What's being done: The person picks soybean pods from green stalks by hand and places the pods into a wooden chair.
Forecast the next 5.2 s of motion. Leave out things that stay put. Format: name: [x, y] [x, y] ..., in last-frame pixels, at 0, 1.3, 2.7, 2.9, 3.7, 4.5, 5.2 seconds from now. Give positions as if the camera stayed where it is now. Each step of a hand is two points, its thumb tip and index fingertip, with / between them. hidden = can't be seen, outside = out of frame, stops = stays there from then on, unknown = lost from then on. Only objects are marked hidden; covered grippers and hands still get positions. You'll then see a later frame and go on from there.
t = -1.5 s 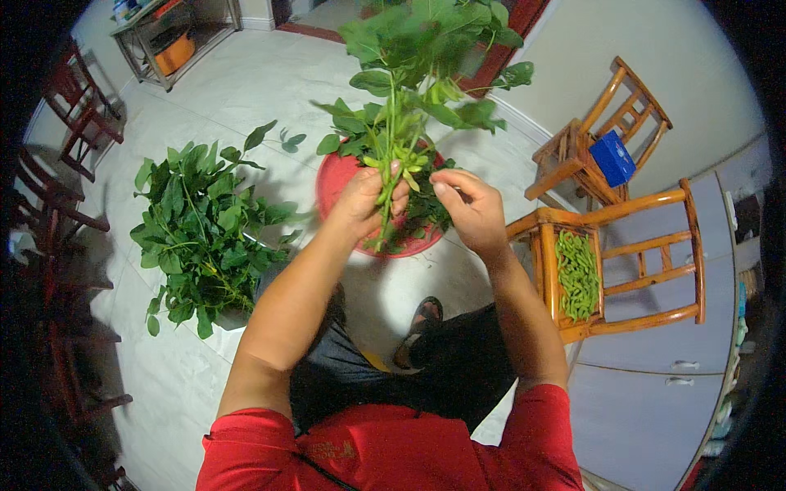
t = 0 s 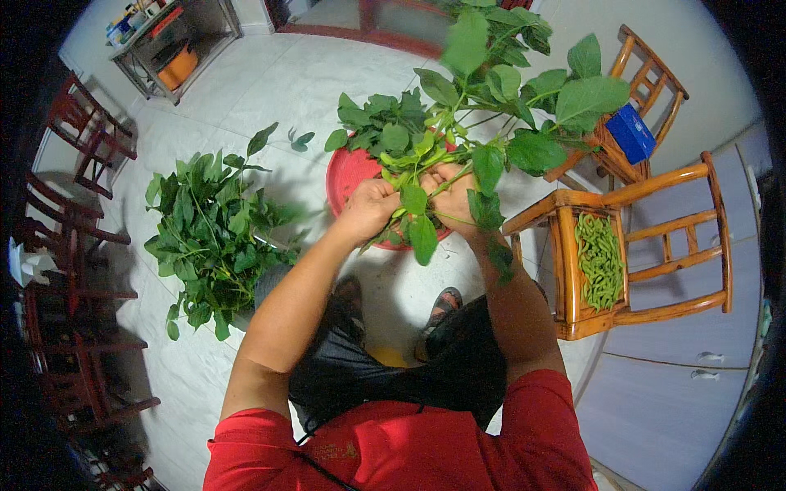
leafy soybean stalk with pods: [473, 123] [470, 135] [464, 131] [478, 134] [433, 83] [428, 85] [463, 117]
left hand: [408, 194]/[409, 210] [408, 195]/[410, 209] [410, 197]/[402, 215] [404, 202]/[401, 215] [388, 183]/[376, 197] [404, 194]/[396, 175] [417, 204]/[397, 148]
right hand: [424, 176]/[423, 176] [422, 187]/[418, 181] [408, 194]/[400, 195] [411, 199]/[410, 193] [465, 162]/[461, 158] [401, 185]/[410, 184] [434, 170]/[433, 168]

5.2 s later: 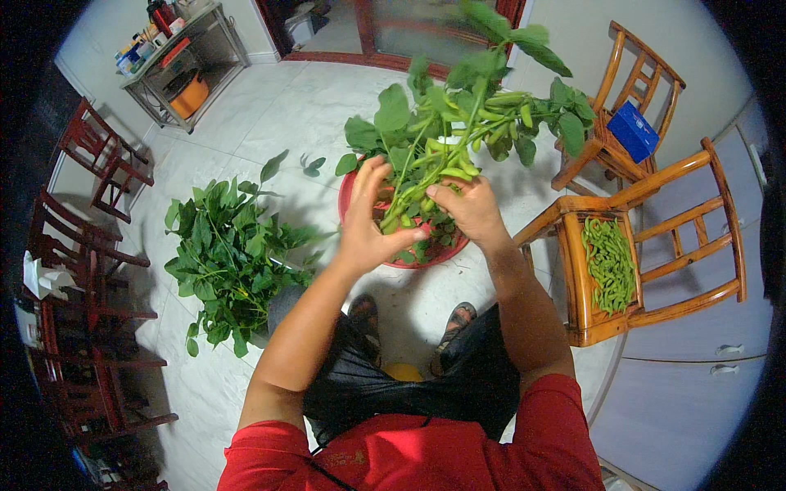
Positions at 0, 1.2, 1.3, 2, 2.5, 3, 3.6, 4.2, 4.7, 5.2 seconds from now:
leafy soybean stalk with pods: [454, 135] [441, 133] [446, 138] [406, 128] [421, 114] [413, 131] [419, 130] [388, 116] [412, 140] [384, 117]
left hand: [417, 221]/[395, 170] [409, 205]/[406, 195] [406, 204]/[402, 195] [403, 181]/[409, 195] [394, 190]/[406, 193] [394, 198]/[398, 205] [383, 197]/[393, 200] [365, 188]/[375, 193] [384, 205]/[397, 201] [369, 195]/[383, 190]
right hand: [431, 188]/[430, 186] [438, 189]/[442, 193] [464, 181]/[469, 189] [633, 271]/[636, 272] [480, 185]/[476, 183] [424, 179]/[427, 183] [407, 197]/[411, 189] [467, 167]/[459, 173] [407, 208]/[412, 212] [432, 188]/[422, 184]

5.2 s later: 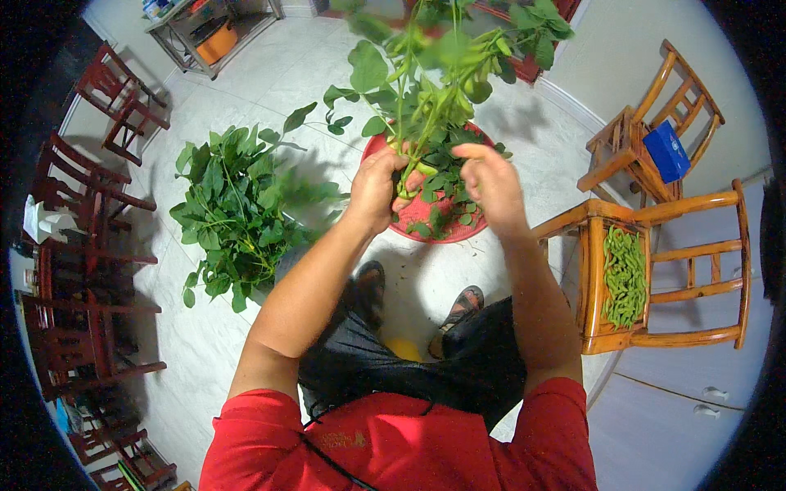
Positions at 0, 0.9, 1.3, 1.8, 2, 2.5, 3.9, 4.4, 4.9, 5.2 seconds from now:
leafy soybean stalk with pods: [432, 80] [472, 107] [494, 114] [424, 79] [430, 86] [465, 107] [393, 99] [389, 87] [383, 89] [387, 99]
left hand: [403, 159]/[419, 156] [428, 166]/[441, 169] [428, 170]/[447, 174] [412, 157]/[420, 154] [421, 165]/[428, 158] [413, 161]/[433, 160] [418, 155]/[413, 152] [416, 157]/[412, 151] [418, 158]/[415, 153] [423, 160]/[422, 153]
right hand: [470, 163]/[459, 157] [440, 184]/[440, 188] [444, 189]/[437, 192] [476, 169]/[462, 159] [444, 170]/[441, 156] [440, 182]/[448, 184] [439, 182]/[438, 174] [446, 184]/[442, 186] [442, 177]/[440, 183] [440, 184]/[441, 197]

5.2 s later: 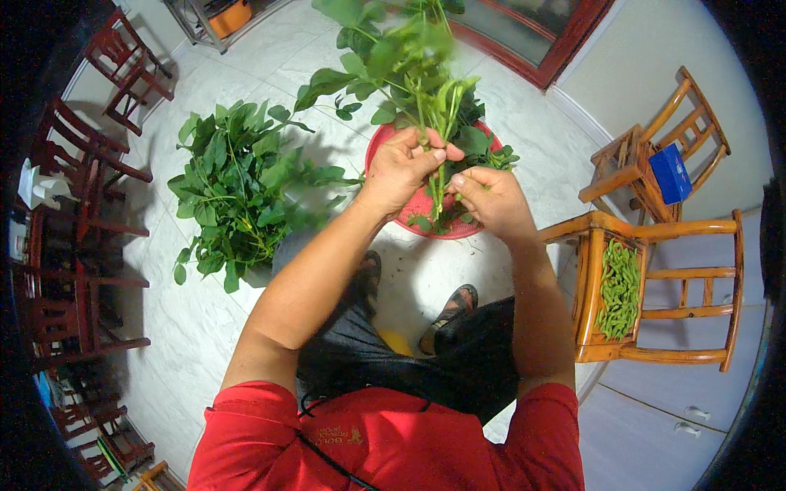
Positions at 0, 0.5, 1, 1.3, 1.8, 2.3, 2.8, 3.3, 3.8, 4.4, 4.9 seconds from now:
leafy soybean stalk with pods: [415, 86] [403, 94] [446, 86] [449, 79] [495, 99] [504, 123] [511, 151] [497, 120] [496, 105] [488, 110] [508, 106]
left hand: [445, 152]/[444, 145] [445, 156]/[457, 142] [458, 191]/[473, 143] [446, 186]/[460, 145] [446, 195]/[467, 182] [465, 180]/[466, 175] [463, 188]/[463, 182] [469, 176]/[454, 176] [464, 162]/[448, 169] [452, 173]/[437, 172] [456, 168]/[439, 172]
right hand: [459, 178]/[457, 192] [491, 159]/[483, 145] [461, 185]/[458, 162] [477, 164]/[474, 159] [496, 167]/[498, 148] [530, 146]/[523, 160] [604, 242]/[604, 245] [638, 298]/[645, 300] [552, 183]/[561, 165] [524, 142]/[524, 142] [506, 154]/[517, 147]

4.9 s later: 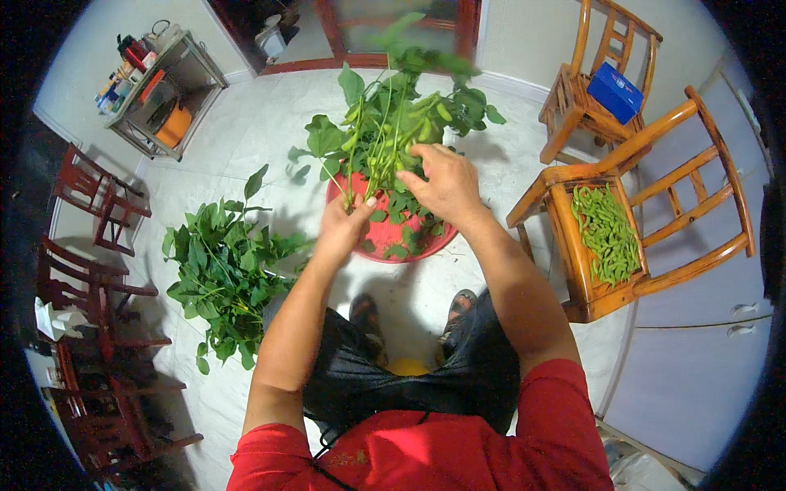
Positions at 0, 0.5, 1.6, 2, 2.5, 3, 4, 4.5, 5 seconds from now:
leafy soybean stalk with pods: [393, 123] [418, 135] [357, 129] [398, 138] [376, 133] [408, 133] [445, 142] [435, 144] [418, 135]
left hand: [374, 199]/[362, 208] [374, 197]/[355, 173] [348, 194]/[341, 213] [377, 203]/[363, 220] [355, 198]/[346, 214] [381, 202]/[373, 219] [386, 206]/[392, 232] [381, 204]/[385, 232] [381, 201]/[375, 221]
right hand: [408, 166]/[418, 154] [408, 173]/[427, 178] [441, 145]/[432, 148] [393, 181]/[401, 174] [460, 131]/[447, 137] [395, 178]/[384, 164] [401, 195]/[397, 184] [402, 190]/[393, 186] [404, 172]/[406, 179]

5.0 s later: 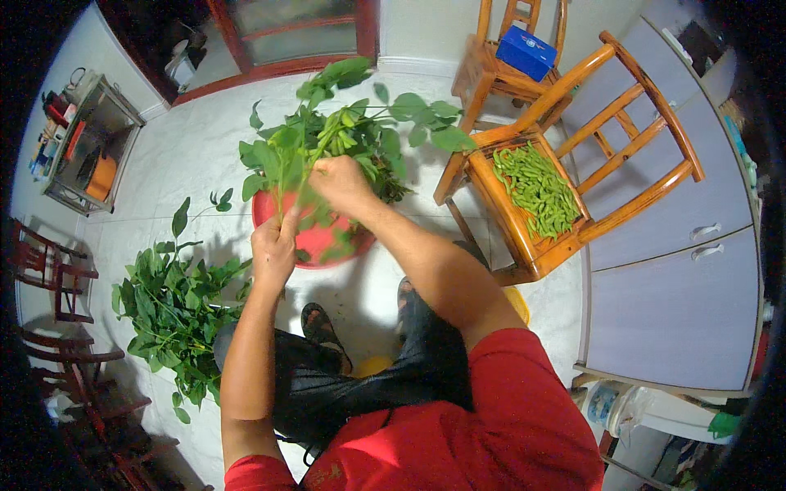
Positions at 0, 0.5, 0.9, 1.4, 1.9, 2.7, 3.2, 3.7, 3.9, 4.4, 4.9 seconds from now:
leafy soybean stalk with pods: [317, 137] [280, 134] [288, 141] [281, 115] [293, 125] [317, 132] [316, 145] [303, 160] [299, 165] [271, 158] [295, 163]
left hand: [293, 212]/[292, 233] [260, 205]/[264, 229] [267, 205]/[275, 224] [274, 205]/[281, 223] [277, 217]/[269, 233] [258, 218]/[235, 205] [295, 206]/[285, 203] [290, 204]/[290, 217] [285, 204]/[286, 217] [266, 207]/[259, 225] [288, 213]/[280, 217]
right hand: [310, 177]/[315, 183] [373, 123]/[367, 125] [548, 148]/[551, 149] [465, 130]/[467, 121] [307, 140]/[310, 116] [314, 132]/[310, 134] [313, 165]/[311, 165] [316, 162]/[311, 165] [313, 165]/[311, 173] [363, 130]/[361, 129] [319, 154]/[323, 139]

